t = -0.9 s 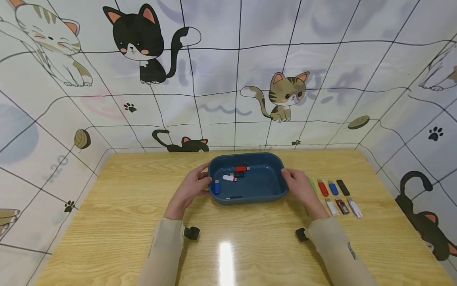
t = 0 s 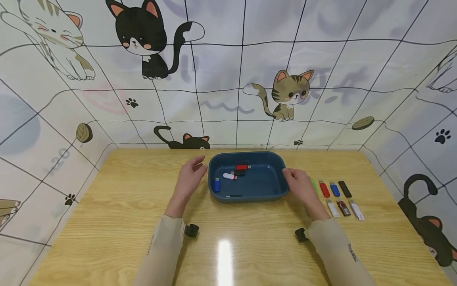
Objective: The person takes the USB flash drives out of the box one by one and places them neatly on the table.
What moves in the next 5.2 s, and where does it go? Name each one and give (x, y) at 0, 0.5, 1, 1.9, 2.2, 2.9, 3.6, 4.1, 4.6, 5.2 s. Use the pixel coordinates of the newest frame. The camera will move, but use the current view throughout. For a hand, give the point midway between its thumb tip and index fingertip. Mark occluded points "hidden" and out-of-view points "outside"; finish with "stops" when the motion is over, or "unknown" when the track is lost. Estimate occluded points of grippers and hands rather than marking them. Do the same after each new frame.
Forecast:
white USB flash drive with red tip: (230, 176) (230, 176) (230, 176) hidden hidden hidden (234, 176) (226, 164) (203, 160) (185, 168)
left hand: (208, 161) (224, 155) (239, 165) (239, 177) (238, 176) (238, 178) (236, 177) (231, 166) (211, 161) (190, 171)

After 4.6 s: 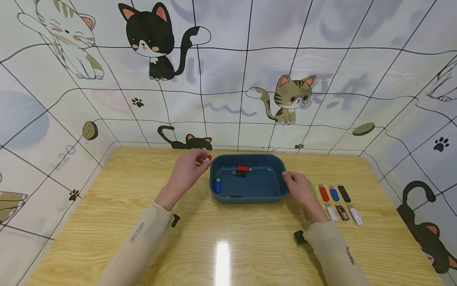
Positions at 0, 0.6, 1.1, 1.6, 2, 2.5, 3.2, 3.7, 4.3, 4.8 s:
white USB flash drive with red tip: (206, 160) (187, 168) (179, 180) (175, 188) (174, 196) stops
left hand: (213, 161) (193, 170) (184, 182) (180, 189) (177, 195) (176, 197) (190, 174) (226, 173) (232, 182) (233, 182)

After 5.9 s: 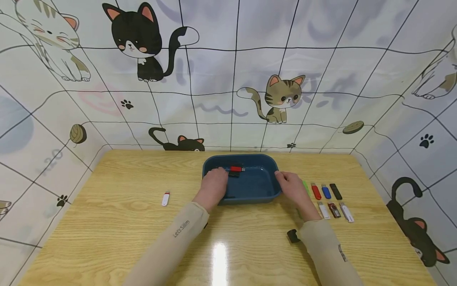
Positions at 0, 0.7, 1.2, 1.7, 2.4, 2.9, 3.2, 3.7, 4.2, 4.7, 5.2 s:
blue USB flash drive: hidden hidden (227, 179) (226, 177) (210, 174) (195, 173) (185, 175) (170, 181) (158, 188) (154, 193) (155, 194)
left hand: (225, 179) (227, 180) (228, 180) (227, 180) (216, 176) (200, 174) (190, 177) (173, 182) (163, 189) (157, 195) (156, 198)

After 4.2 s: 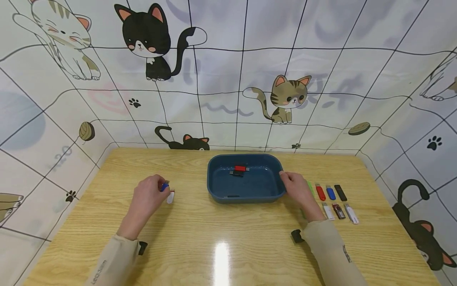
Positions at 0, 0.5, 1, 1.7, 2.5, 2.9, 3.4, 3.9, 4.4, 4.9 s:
blue USB flash drive: (164, 186) (160, 190) (161, 192) (162, 192) stops
left hand: (168, 187) (163, 192) (162, 196) (164, 197) (168, 182) (187, 174) (221, 175) (242, 187) (240, 195) (240, 196)

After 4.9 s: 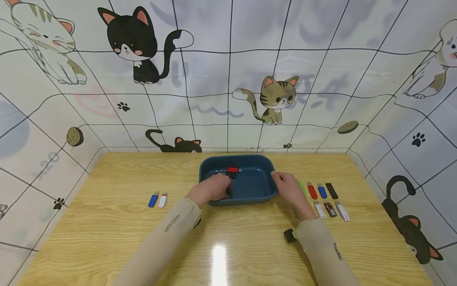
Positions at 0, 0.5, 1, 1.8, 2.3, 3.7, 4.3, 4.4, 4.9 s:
black USB flash drive: hidden hidden hidden (227, 192) (225, 188) (220, 178) (208, 178) (205, 178) (192, 179)
left hand: (232, 197) (233, 192) (230, 184) (231, 189) (228, 188) (224, 180) (214, 180) (211, 180) (199, 180)

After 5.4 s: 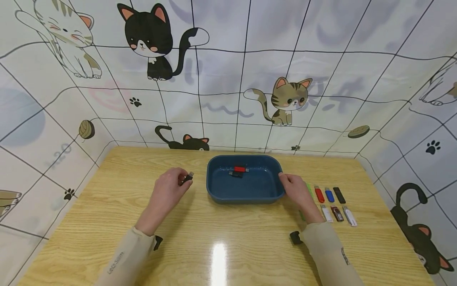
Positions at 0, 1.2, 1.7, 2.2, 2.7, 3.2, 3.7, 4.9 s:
black USB flash drive: (187, 178) (157, 184) (153, 186) (151, 190) (150, 191) (151, 192) stops
left hand: (191, 179) (161, 187) (157, 189) (154, 193) (153, 195) (155, 196) (153, 185) (224, 170)

